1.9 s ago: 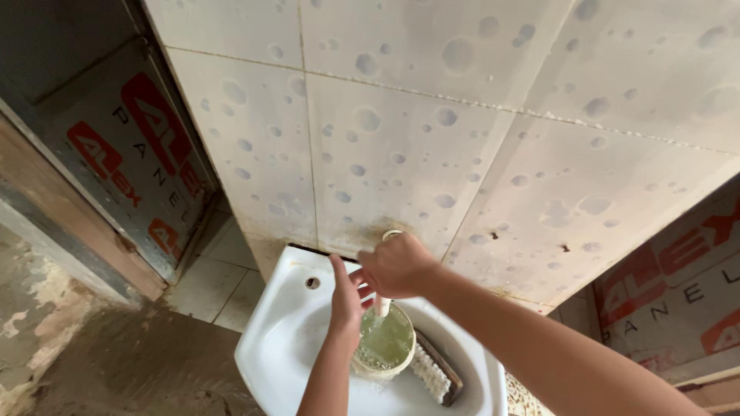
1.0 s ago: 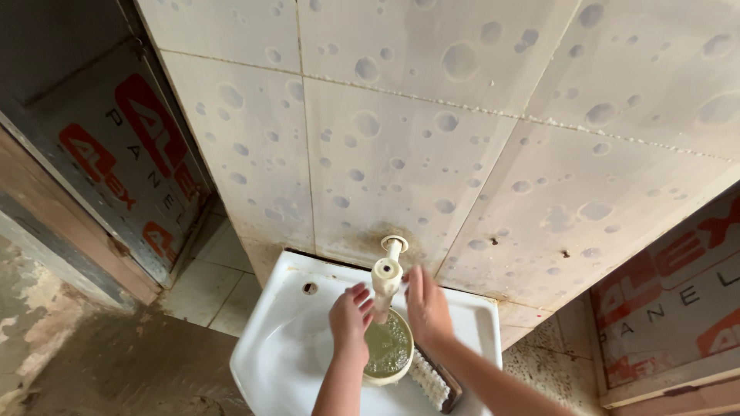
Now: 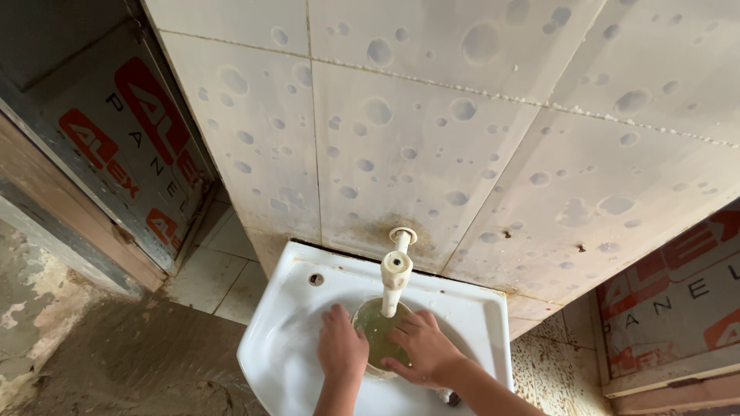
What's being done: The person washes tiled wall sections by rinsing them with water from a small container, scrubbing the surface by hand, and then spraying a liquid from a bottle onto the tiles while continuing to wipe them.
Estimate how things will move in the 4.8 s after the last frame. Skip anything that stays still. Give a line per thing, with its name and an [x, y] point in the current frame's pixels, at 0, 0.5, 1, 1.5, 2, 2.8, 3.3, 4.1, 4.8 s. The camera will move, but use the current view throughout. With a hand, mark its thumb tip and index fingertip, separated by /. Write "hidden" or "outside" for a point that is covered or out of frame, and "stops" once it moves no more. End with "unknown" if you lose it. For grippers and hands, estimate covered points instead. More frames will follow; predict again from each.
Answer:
left hand: [356, 328]/[344, 314] [340, 325]/[327, 315] [336, 305]/[341, 300] [361, 313]/[370, 309] [298, 329]/[327, 314] outside unknown
right hand: [387, 366]/[391, 339] [373, 369]/[379, 364] [385, 333]/[385, 320] [393, 314]/[387, 307] [363, 312]/[349, 314] unknown

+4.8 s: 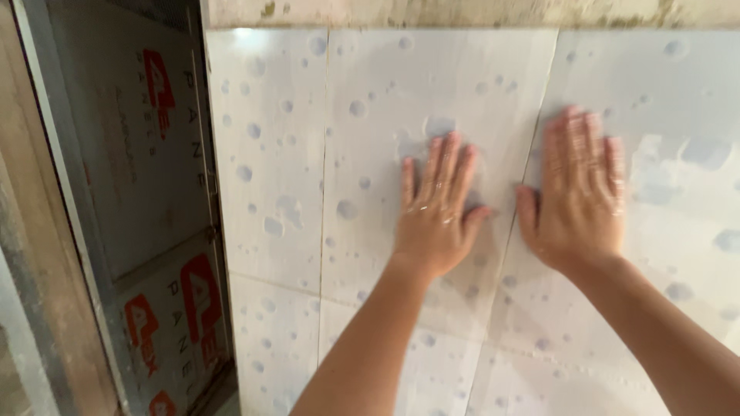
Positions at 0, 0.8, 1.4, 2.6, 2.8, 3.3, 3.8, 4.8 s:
small cream plastic tub: outside outside outside [362, 176] [467, 53] outside outside outside
left hand: [489, 207]/[467, 147] outside outside [348, 174]/[326, 139] [449, 183]/[430, 118] [533, 127]/[540, 42] [527, 128]/[526, 32] [662, 98]/[720, 25]
right hand: [522, 191]/[559, 123] outside/[396, 403] outside [387, 148]/[440, 110] [463, 21]/outside outside outside outside

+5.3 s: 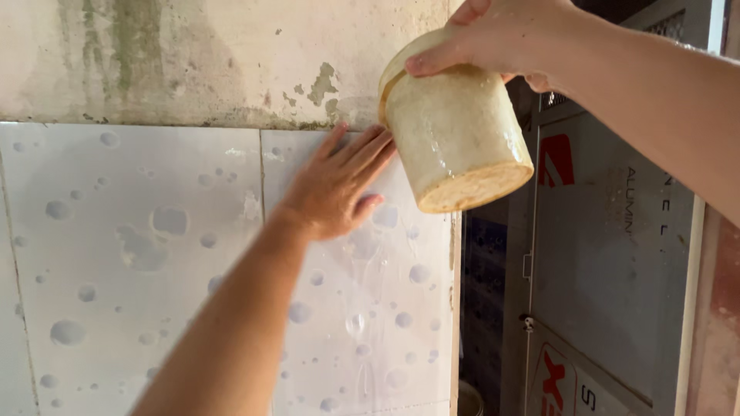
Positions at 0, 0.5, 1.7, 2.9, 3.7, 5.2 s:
small cream plastic tub: [454, 124] [428, 113] [166, 83] outside outside outside
left hand: [383, 198]/[396, 137] [343, 186]/[331, 118] [173, 175]/[109, 126] outside outside outside
right hand: [417, 74]/[455, 40] [377, 63]/[415, 32] [74, 11]/[134, 19] outside outside outside

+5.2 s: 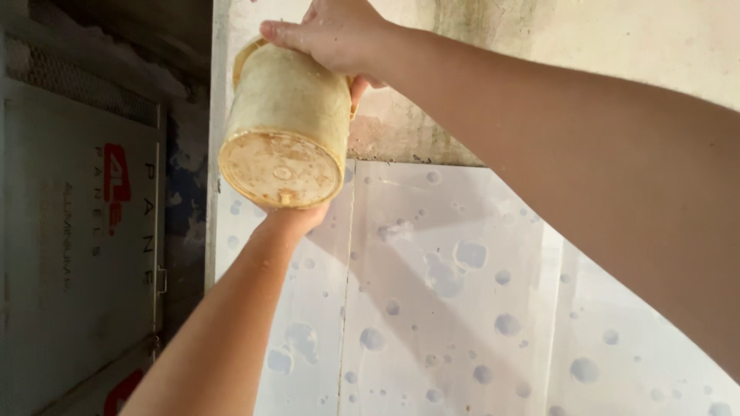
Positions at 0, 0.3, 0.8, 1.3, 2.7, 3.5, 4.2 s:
small cream plastic tub: [289, 121] [267, 126] [217, 216] [206, 290] outside [345, 407] [628, 334]
left hand: [319, 178]/[296, 150] [291, 202]/[217, 197] [175, 302]/[153, 337] [161, 221]/[174, 228] outside [330, 394]/[301, 368] [583, 289]/[496, 252]
right hand: [263, 28]/[299, 46] [249, 41]/[273, 58] [177, 157]/[221, 143] [170, 260]/[213, 237] outside outside/[411, 392] [549, 402]/[658, 395]

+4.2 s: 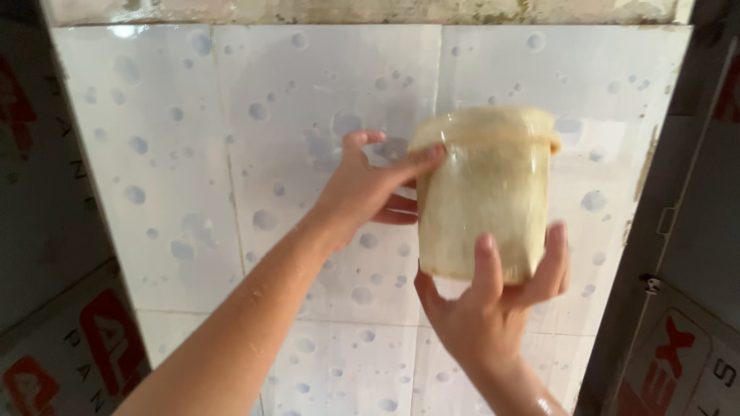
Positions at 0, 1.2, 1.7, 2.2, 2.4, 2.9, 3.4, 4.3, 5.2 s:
small cream plastic tub: [483, 194] [431, 200] [479, 95] [483, 99] [401, 87] [190, 94] [130, 91] [295, 95] [307, 103]
left hand: [439, 155]/[386, 138] [390, 130]/[335, 140] [385, 104]/[358, 136] [355, 128]/[352, 127] [333, 180]/[312, 130] [285, 191]/[208, 151] [244, 168]/[134, 130] [314, 172]/[230, 108] [274, 209]/[207, 148]
right hand: [428, 263]/[486, 235] [380, 266]/[417, 214] [431, 133]/outside [447, 136]/outside [342, 130]/outside [176, 150]/outside [125, 141]/[52, 14] [299, 131]/[271, 45] [305, 146]/[291, 49]

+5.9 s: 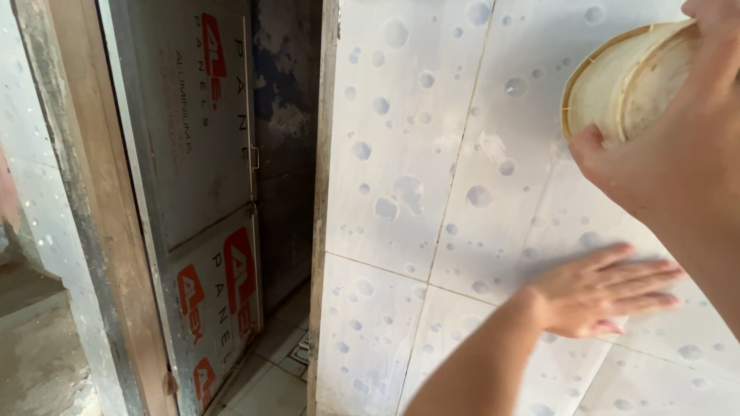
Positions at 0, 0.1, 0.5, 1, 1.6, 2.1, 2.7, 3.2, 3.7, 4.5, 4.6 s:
small cream plastic tub: [642, 92] [641, 95] [623, 90] [433, 89] [481, 77] [370, 110] [442, 132] [456, 137] [399, 150] [677, 155] [701, 159]
left hand: [621, 326]/[679, 296] [622, 323]/[682, 287] [442, 184]/[398, 139] [439, 190]/[362, 148] [488, 187]/[444, 122] [336, 264]/[315, 226] [369, 224]/[347, 184] [430, 252]/[394, 180] [423, 262]/[366, 187] [561, 244]/[507, 158] [586, 263]/[559, 167]
right hand: [603, 123]/[688, 38] [601, 127]/[683, 43] [584, 128]/[673, 31] [402, 146]/[401, 38] [464, 129]/[475, 45] [352, 161]/[331, 78] [415, 180]/[416, 116] [433, 189]/[435, 121] [391, 190]/[366, 140] [639, 192]/[698, 123] [662, 198]/outside

